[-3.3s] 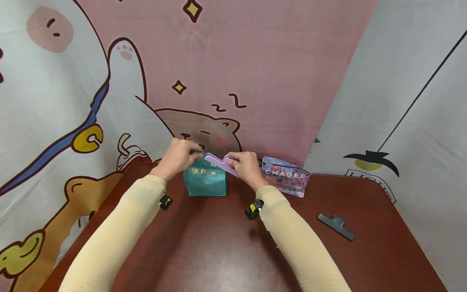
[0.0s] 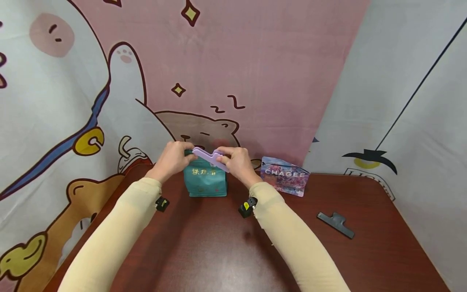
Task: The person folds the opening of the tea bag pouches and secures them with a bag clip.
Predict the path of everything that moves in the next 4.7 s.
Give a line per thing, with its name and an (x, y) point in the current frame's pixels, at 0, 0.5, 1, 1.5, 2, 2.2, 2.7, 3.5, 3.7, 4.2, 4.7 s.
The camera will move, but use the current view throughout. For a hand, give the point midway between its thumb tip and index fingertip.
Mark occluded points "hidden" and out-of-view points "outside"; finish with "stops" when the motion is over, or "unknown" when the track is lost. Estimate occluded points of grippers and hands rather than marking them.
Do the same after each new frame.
left hand: (203, 155) (211, 152) (216, 150) (232, 151) (249, 155) (254, 155) (266, 160) (284, 160) (287, 160) (290, 161) (292, 163)
right hand: (220, 154) (222, 154) (233, 156) (259, 157) (291, 159) (299, 160) (310, 164) (313, 169) (312, 170) (309, 173) (308, 177)

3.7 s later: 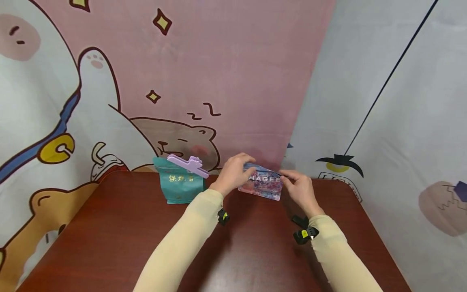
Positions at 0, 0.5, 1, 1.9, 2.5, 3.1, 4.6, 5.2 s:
left hand: (262, 165) (265, 166) (267, 168) (268, 171) (268, 173) (272, 175) (266, 177) (266, 178)
right hand: (286, 174) (283, 177) (282, 181) (283, 179) (282, 180) (280, 181) (280, 181) (283, 183)

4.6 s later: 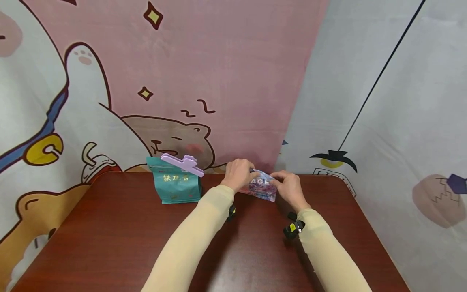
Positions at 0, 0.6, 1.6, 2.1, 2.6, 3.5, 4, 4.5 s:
black bag clip: (293, 217) (293, 217) (293, 217) (293, 217) (293, 217) (308, 221) (312, 221) (313, 220)
right hand: (276, 179) (279, 180) (287, 186) (294, 196) (305, 205) (316, 217) (317, 222) (317, 221)

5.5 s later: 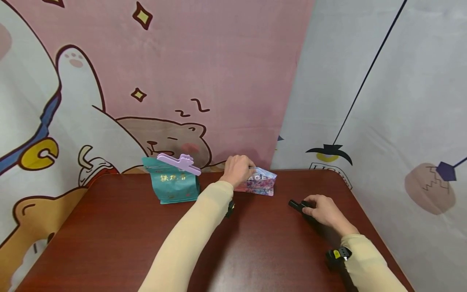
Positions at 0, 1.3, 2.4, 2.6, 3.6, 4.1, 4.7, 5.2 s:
black bag clip: (302, 208) (295, 193) (292, 184) (290, 183) (287, 179) (284, 178) (278, 177) (273, 175)
right hand: (309, 208) (303, 190) (300, 181) (299, 180) (296, 174) (292, 174) (285, 173) (282, 171)

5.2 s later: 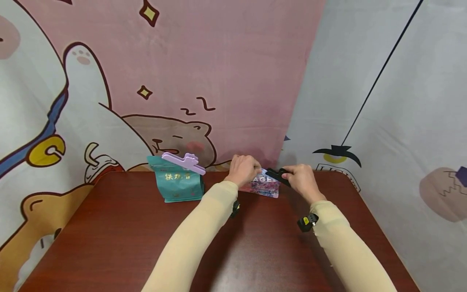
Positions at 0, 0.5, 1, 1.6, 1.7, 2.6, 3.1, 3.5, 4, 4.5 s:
black bag clip: (279, 176) (278, 175) (276, 174) (276, 175) (276, 175) (270, 173) stops
left hand: (268, 170) (268, 170) (267, 171) (262, 171) (262, 171) (262, 171) (260, 172) (260, 172) (260, 171) (256, 170)
right hand: (288, 172) (286, 171) (285, 171) (285, 171) (284, 171) (279, 169) stops

